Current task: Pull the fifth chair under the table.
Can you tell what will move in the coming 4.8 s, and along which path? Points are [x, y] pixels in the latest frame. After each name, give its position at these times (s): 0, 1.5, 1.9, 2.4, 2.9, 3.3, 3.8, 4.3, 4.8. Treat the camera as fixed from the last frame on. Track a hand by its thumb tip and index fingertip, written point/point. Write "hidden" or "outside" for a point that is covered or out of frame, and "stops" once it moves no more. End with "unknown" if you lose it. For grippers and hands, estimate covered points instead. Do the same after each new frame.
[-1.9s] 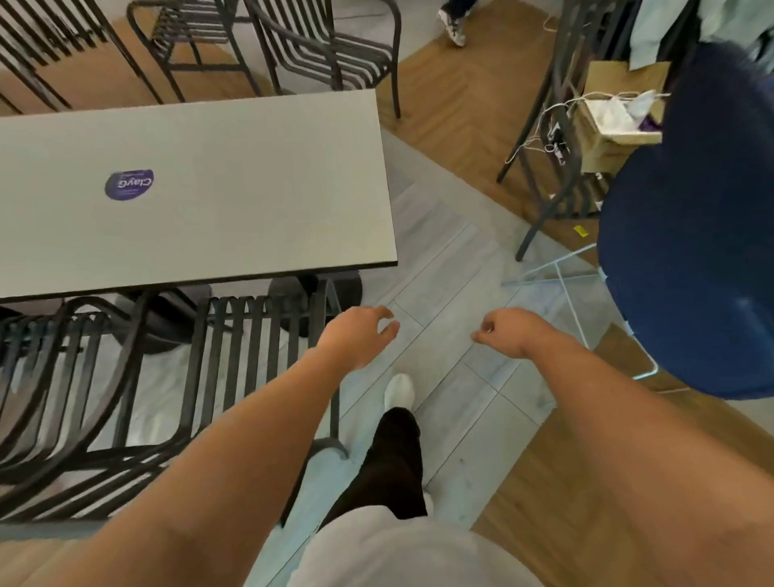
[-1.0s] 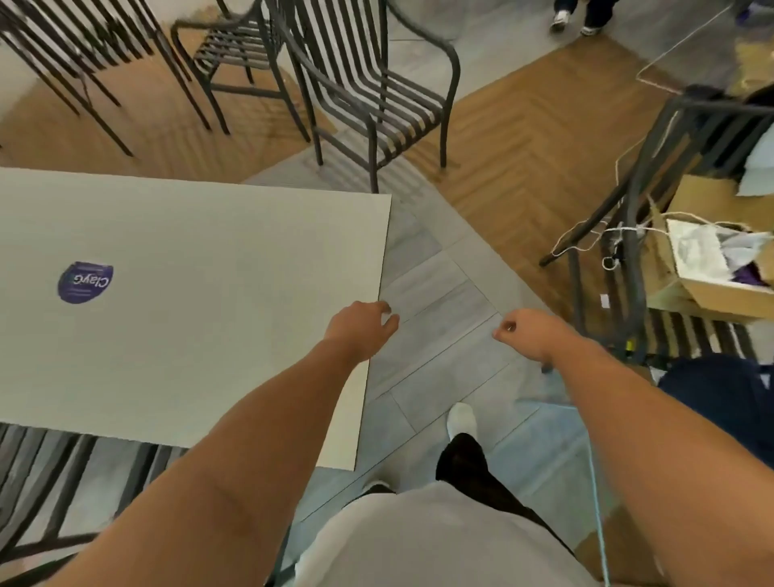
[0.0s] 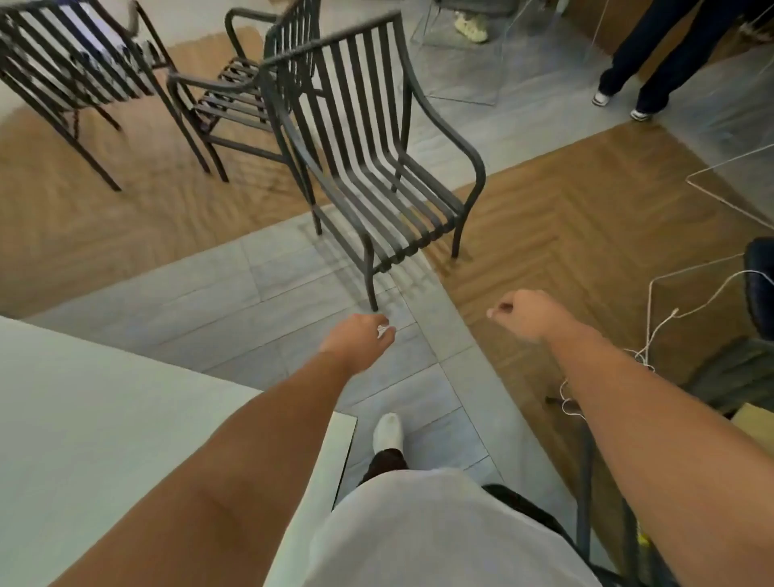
dark gray slatted armchair: [369, 176] [369, 176] [369, 176] [369, 176] [369, 176] [369, 176] [369, 176] [376, 161] [375, 163]
left hand: [392, 325]/[385, 325] [451, 100]/[441, 113] [441, 92]/[431, 110] [444, 31]/[439, 48] [390, 25]/[388, 43] [364, 19]/[370, 43] [369, 4]/[373, 30] [354, 7]/[360, 40] [361, 37]/[356, 53]
right hand: [489, 310]/[499, 311] [487, 86]/[490, 95] [466, 62]/[474, 67] [446, 11]/[452, 13] outside outside outside [324, 13]/[311, 27] [311, 48]/[314, 60]

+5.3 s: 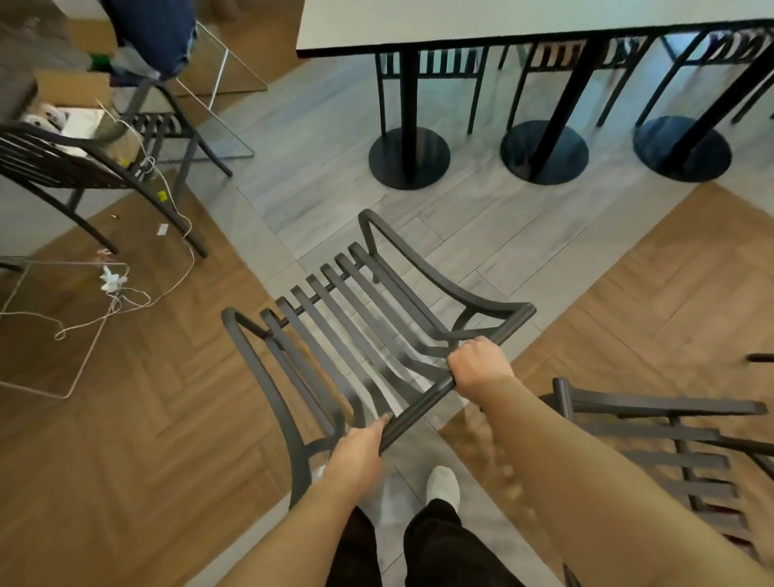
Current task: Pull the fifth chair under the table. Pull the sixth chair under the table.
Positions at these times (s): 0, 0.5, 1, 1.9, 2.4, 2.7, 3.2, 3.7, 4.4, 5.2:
dark gray slatted armchair: [369, 339] [377, 317] [385, 275] [403, 197] [406, 189] [405, 184] [410, 167] stops
dark gray slatted armchair: [653, 472] [653, 472] [653, 472] [653, 472] [653, 472] [653, 472] [653, 472] [653, 472] [644, 524] [619, 519]
left hand: [368, 451]/[387, 406] [305, 379]/[345, 364] [309, 296]/[348, 288] [351, 162]/[376, 155] [353, 144]/[380, 136] [375, 147]/[381, 138] [436, 97]/[434, 105] [496, 180]/[487, 184] [565, 397]/[572, 389] [557, 488]/[575, 484]
right hand: [464, 365]/[466, 369] [419, 369]/[425, 370] [418, 301]/[423, 299] [430, 165]/[439, 162] [430, 140]/[439, 134] [418, 136]/[433, 121] [475, 126]/[477, 140] [527, 239]/[523, 258] [603, 466]/[613, 486] outside

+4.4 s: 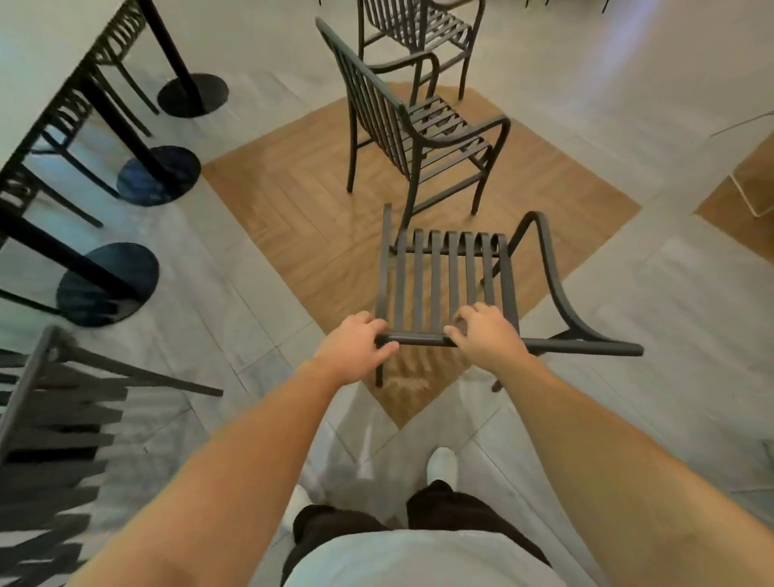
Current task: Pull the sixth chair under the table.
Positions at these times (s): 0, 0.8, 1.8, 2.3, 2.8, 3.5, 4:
dark gray slatted armchair: [466, 290] [464, 301] [443, 315] [392, 309] [345, 288] [272, 256] [221, 240]
left hand: [396, 341]/[388, 331] [458, 353]/[453, 338] [436, 373]/[434, 375] [403, 373]/[402, 377] [380, 331]/[378, 333] [297, 270]/[296, 272] [238, 237]/[241, 240]
right hand: [445, 323]/[455, 318] [524, 355]/[533, 344] [530, 358]/[518, 360] [484, 328]/[470, 331] [434, 257]/[423, 269] [331, 197]/[323, 210] [262, 164]/[257, 176]

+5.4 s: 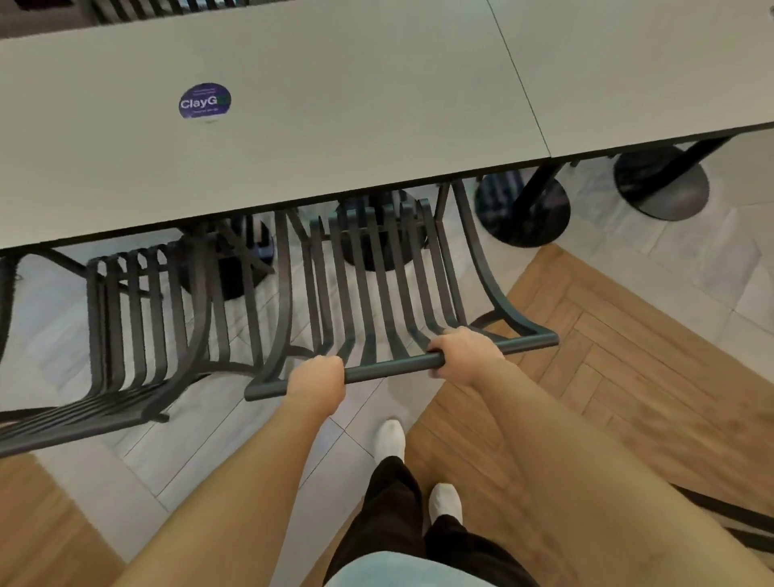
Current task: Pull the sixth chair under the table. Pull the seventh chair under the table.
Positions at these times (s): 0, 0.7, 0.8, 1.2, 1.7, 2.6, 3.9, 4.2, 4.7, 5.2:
dark gray slatted armchair: [387, 290] [393, 278] [422, 291] stops
dark gray slatted armchair: outside outside outside outside outside outside [700, 551] [682, 485] [660, 429] [652, 401]
left hand: [333, 378]/[335, 375] [475, 362]/[469, 341] [519, 373]/[508, 357] [674, 484]/[645, 466] outside outside outside [743, 560]/[751, 560] [746, 549]/[752, 532] outside
right hand: [430, 368]/[429, 352] [591, 360]/[594, 380] [632, 390]/[633, 414] outside outside outside outside outside outside outside

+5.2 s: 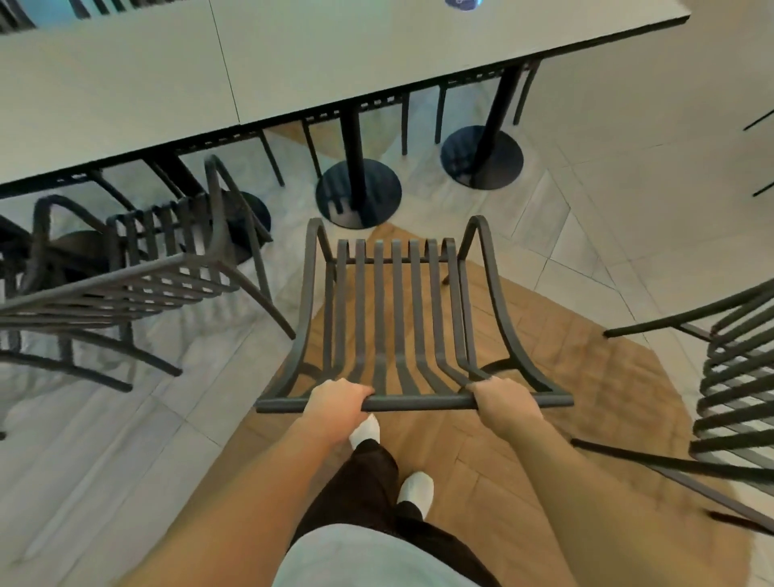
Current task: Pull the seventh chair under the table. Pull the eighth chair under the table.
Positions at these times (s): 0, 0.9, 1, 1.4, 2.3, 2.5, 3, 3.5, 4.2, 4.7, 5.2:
dark gray slatted armchair: [399, 327] [387, 232] [389, 224] [384, 204] [379, 191] [393, 193] stops
dark gray slatted armchair: [732, 399] [732, 399] [732, 399] [732, 399] [732, 399] [732, 399] [732, 399] [732, 399] outside outside outside
left hand: [361, 404]/[372, 390] [366, 259]/[382, 246] [370, 248]/[384, 235] [376, 208]/[387, 199] [438, 164]/[436, 159] [467, 173]/[464, 171] [588, 226]/[582, 227] [767, 294]/[755, 292] outside outside outside
right hand: [480, 403]/[472, 398] [465, 236]/[459, 239] [465, 225]/[459, 227] [462, 188]/[458, 190] [468, 147]/[471, 156] [512, 165]/[517, 178] [678, 249]/[675, 268] outside outside outside outside

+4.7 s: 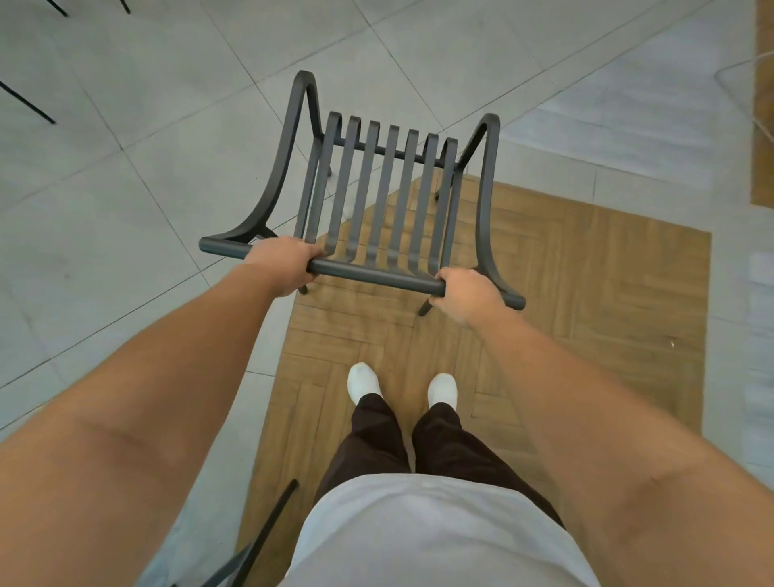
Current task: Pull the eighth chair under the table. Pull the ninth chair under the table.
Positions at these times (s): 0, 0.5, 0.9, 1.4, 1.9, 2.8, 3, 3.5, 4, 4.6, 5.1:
dark gray slatted armchair: [377, 203] [373, 218] [360, 241] [309, 295] [236, 372] [139, 449] [108, 462] [48, 487] [28, 501] [30, 473] [30, 473]
left hand: [314, 271]/[318, 259] [305, 281]/[323, 274] [327, 332]/[337, 313] [342, 398]/[340, 374] [307, 460]/[291, 434] [227, 475]/[204, 462] [182, 490]/[157, 479] [110, 519]/[75, 509] [65, 537]/[34, 527] outside outside
right hand: [431, 299]/[437, 286] [453, 299]/[442, 297] [462, 295]/[452, 294] [434, 290]/[425, 296] [343, 307]/[335, 316] [158, 334]/[157, 348] [105, 346]/[110, 363] [17, 382]/[20, 399] outside outside outside

